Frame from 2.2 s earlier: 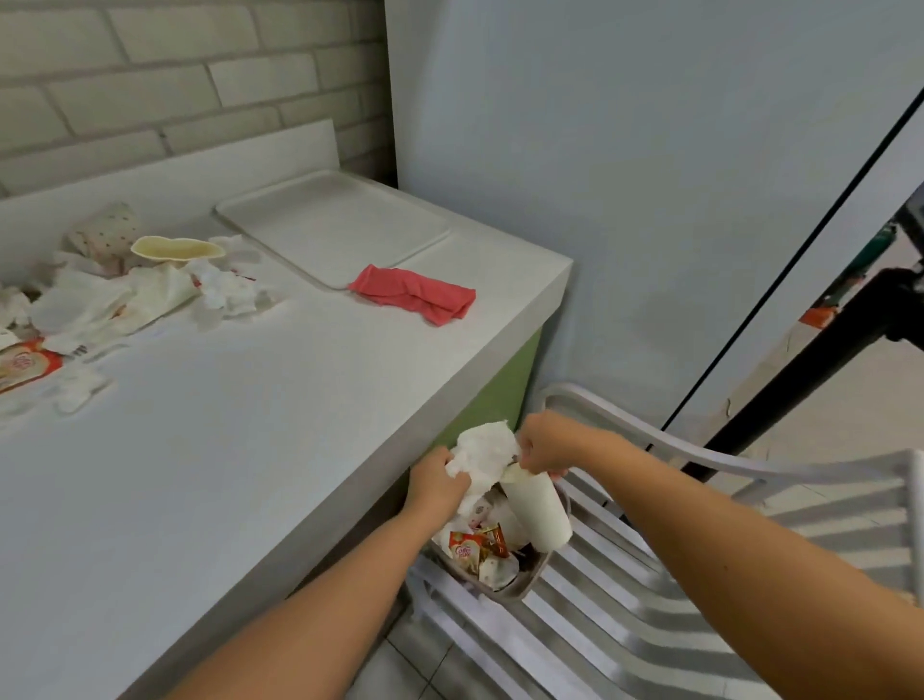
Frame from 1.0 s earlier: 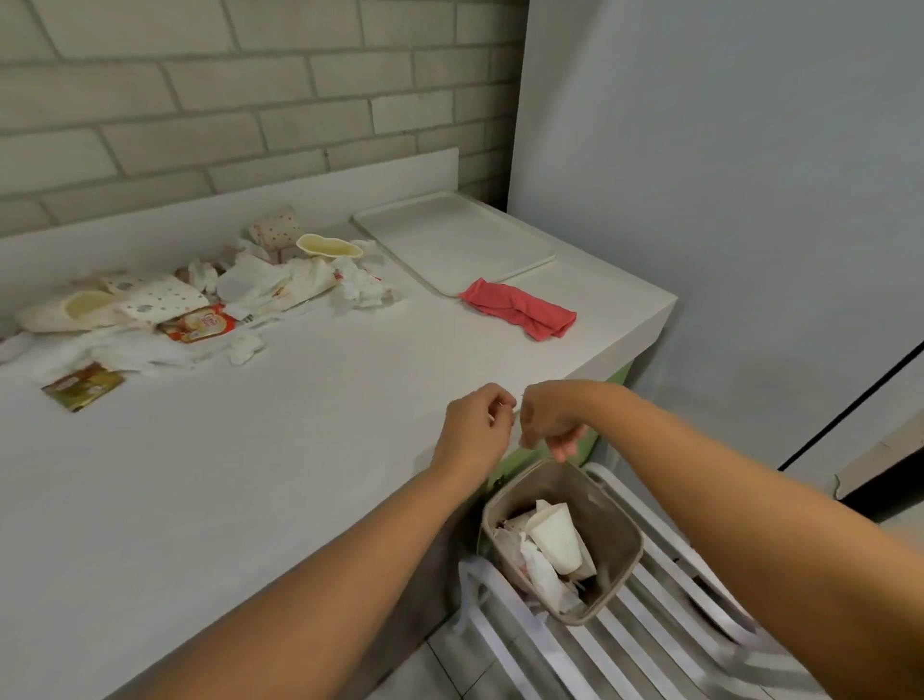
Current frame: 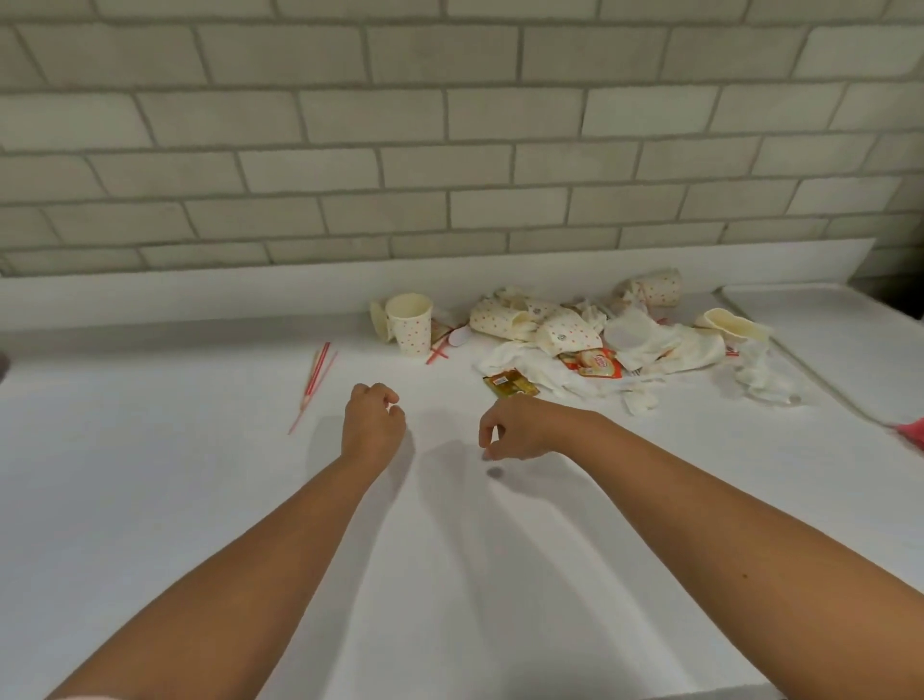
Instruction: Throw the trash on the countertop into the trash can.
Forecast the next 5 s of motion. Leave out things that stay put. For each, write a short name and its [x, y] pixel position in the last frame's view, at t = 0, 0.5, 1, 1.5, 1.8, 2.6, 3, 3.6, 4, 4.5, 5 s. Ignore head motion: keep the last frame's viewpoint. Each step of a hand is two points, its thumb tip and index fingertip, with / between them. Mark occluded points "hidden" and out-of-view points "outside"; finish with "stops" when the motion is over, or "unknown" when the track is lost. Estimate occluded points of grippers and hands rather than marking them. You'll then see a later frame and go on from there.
long red straws: [312, 381] [320, 355] [348, 356] [382, 357] [406, 368] outside outside outside outside outside hidden
polka-dot paper cup: [410, 322] [410, 322] [407, 322] [426, 342] [473, 352] outside outside outside stops
left hand: [389, 406]/[393, 399] [332, 372]/[299, 371] [329, 373]/[331, 373] [365, 381]/[363, 373] [400, 389]/[397, 388] outside outside outside outside outside outside
right hand: [481, 452]/[483, 449] [443, 413]/[445, 414] [425, 337]/[410, 292] [435, 331]/[438, 333] [471, 336]/[478, 331] outside outside outside outside outside outside

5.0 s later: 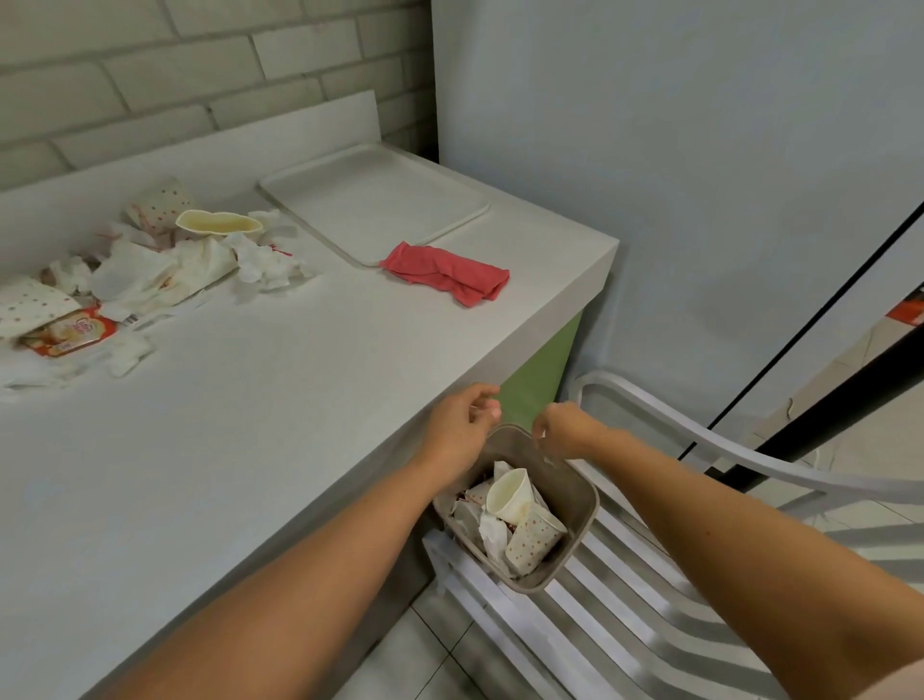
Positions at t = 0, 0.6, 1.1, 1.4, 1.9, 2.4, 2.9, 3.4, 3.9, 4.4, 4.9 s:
long white tissue: outside outside outside outside outside outside [124, 354] [441, 398] [540, 450] [521, 441] [540, 477]
left hand: [491, 406]/[498, 388] [241, 366]/[253, 371] outside outside outside outside outside/[22, 356] [356, 348]/[340, 379] [492, 452]/[497, 454] [521, 442]/[515, 425] [516, 429]/[517, 401]
right hand: [546, 441]/[543, 449] [278, 413]/[284, 420] [56, 429]/[61, 405] [0, 409]/outside [4, 389]/[15, 377] [5, 391]/outside [108, 365]/[98, 350] [408, 406]/[408, 392] [548, 451]/[546, 436] [514, 430]/[511, 433] [536, 466]/[541, 454]

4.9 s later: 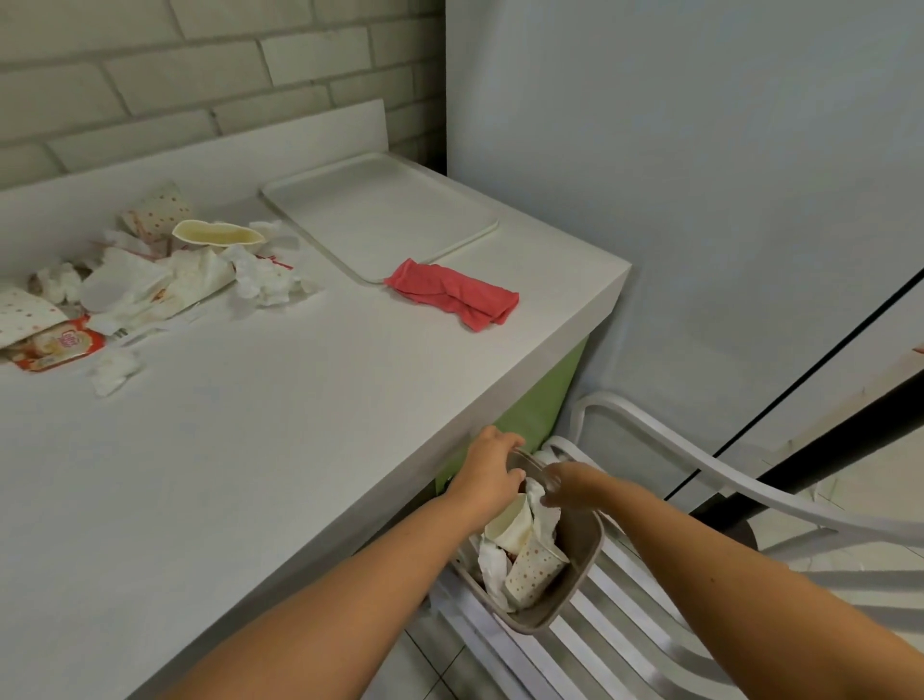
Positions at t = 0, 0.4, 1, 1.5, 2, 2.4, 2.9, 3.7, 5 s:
gold foil sachet: outside outside outside outside outside outside outside [189, 403] hidden
flattened polka-dot paper cup: [25, 313] [25, 313] [25, 313] [25, 313] [25, 313] [13, 320] [2, 322] [250, 375] [552, 513]
left hand: [522, 462]/[523, 431] [426, 392]/[459, 384] [24, 418]/[55, 401] outside outside outside outside [187, 391]/[181, 394] [492, 507]/[488, 504]
right hand: [540, 499]/[545, 484] [451, 453]/[457, 450] [136, 429]/[152, 420] [83, 393]/[76, 346] [17, 396]/[0, 387] outside/[32, 272] outside/[23, 292] [225, 334]/[246, 321] [577, 511]/[568, 498]

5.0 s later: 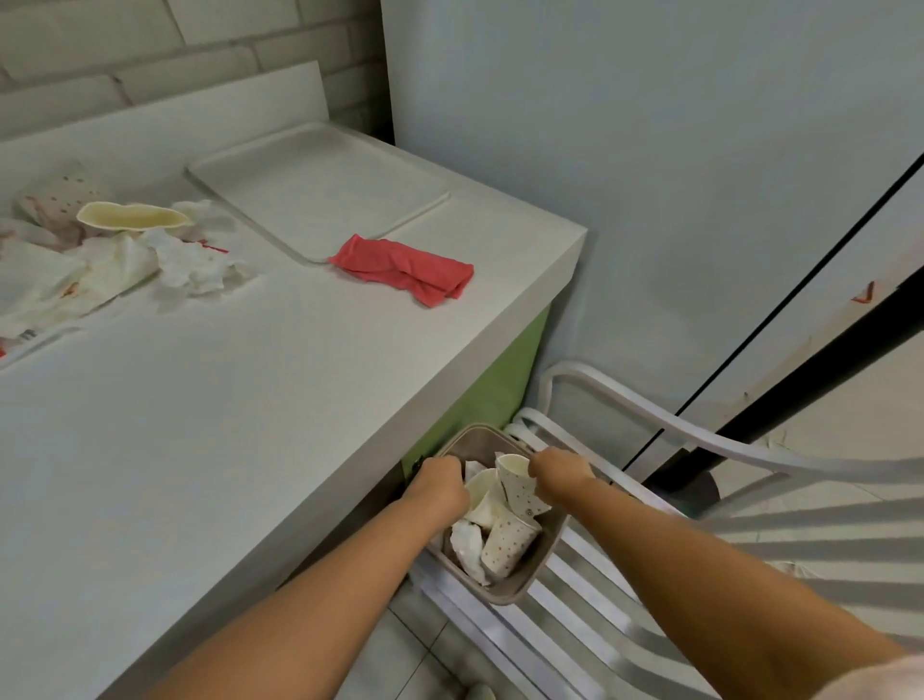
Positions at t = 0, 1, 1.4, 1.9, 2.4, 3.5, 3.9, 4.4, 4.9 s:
flattened polka-dot paper cup: [521, 485] [522, 492] [522, 505] [522, 505] hidden hidden hidden hidden hidden
left hand: [459, 486]/[455, 483] [461, 489]/[449, 470] [456, 468]/[458, 463] [245, 347]/[254, 352] outside outside outside outside outside
right hand: [546, 481]/[537, 469] [494, 525]/[495, 505] [483, 481]/[484, 477] [315, 412]/[330, 411] outside outside outside outside outside

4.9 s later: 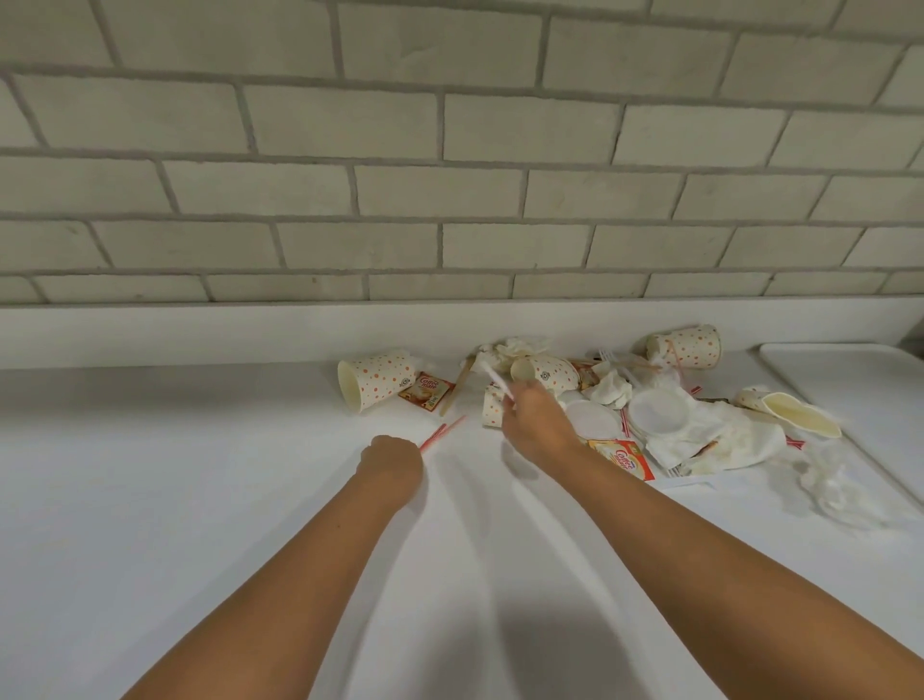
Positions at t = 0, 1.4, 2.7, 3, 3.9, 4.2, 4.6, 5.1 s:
short red straws: [436, 434] [632, 453] outside outside outside stops
white plastic spoon: [497, 380] [819, 467] outside outside hidden hidden hidden hidden
torn polka-dot paper cup: [495, 407] [769, 561] outside outside hidden hidden hidden hidden
left hand: [396, 464]/[395, 454] [633, 489]/[653, 490] outside outside outside outside outside [912, 652]/[890, 611]
right hand: [511, 400]/[511, 393] [811, 520]/[849, 529] outside outside outside outside outside outside

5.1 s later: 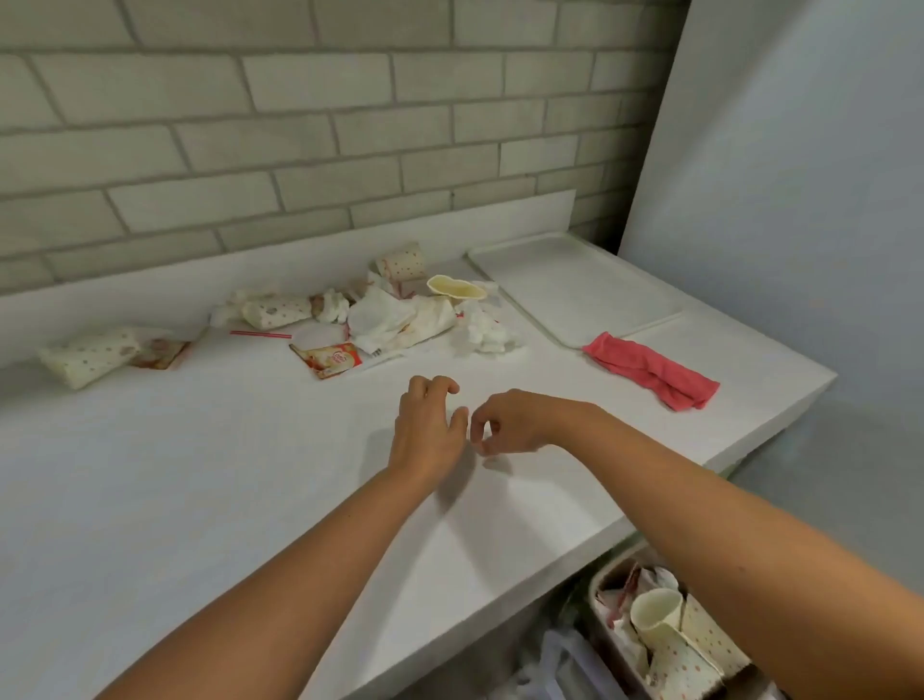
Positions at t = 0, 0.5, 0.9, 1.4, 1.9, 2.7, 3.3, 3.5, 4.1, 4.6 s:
polka-dot paper cup: [90, 357] [90, 357] [79, 352] [135, 338] [214, 341] [225, 349] [316, 338] [390, 342] [716, 507] [721, 581]
red and brown sachet: [160, 352] [160, 352] [160, 352] [166, 351] [171, 350] [159, 371] [257, 346] [331, 349] [660, 445] [684, 557]
left hand: [461, 402]/[457, 385] [218, 399]/[216, 382] [78, 381]/[51, 368] [90, 342]/[95, 341] [124, 318]/[138, 319] [147, 361]/[140, 360] [239, 332]/[241, 337] [317, 337]/[318, 337] [664, 449]/[661, 450] [696, 564]/[698, 565]
right hand: [477, 446]/[472, 446] [284, 441]/[271, 408] [207, 428]/[198, 403] [169, 368]/[153, 320] [183, 359]/[201, 297] [191, 368]/[210, 309] [280, 363]/[303, 295] [356, 370]/[382, 300] [677, 489]/[709, 487] [737, 587]/[734, 585]

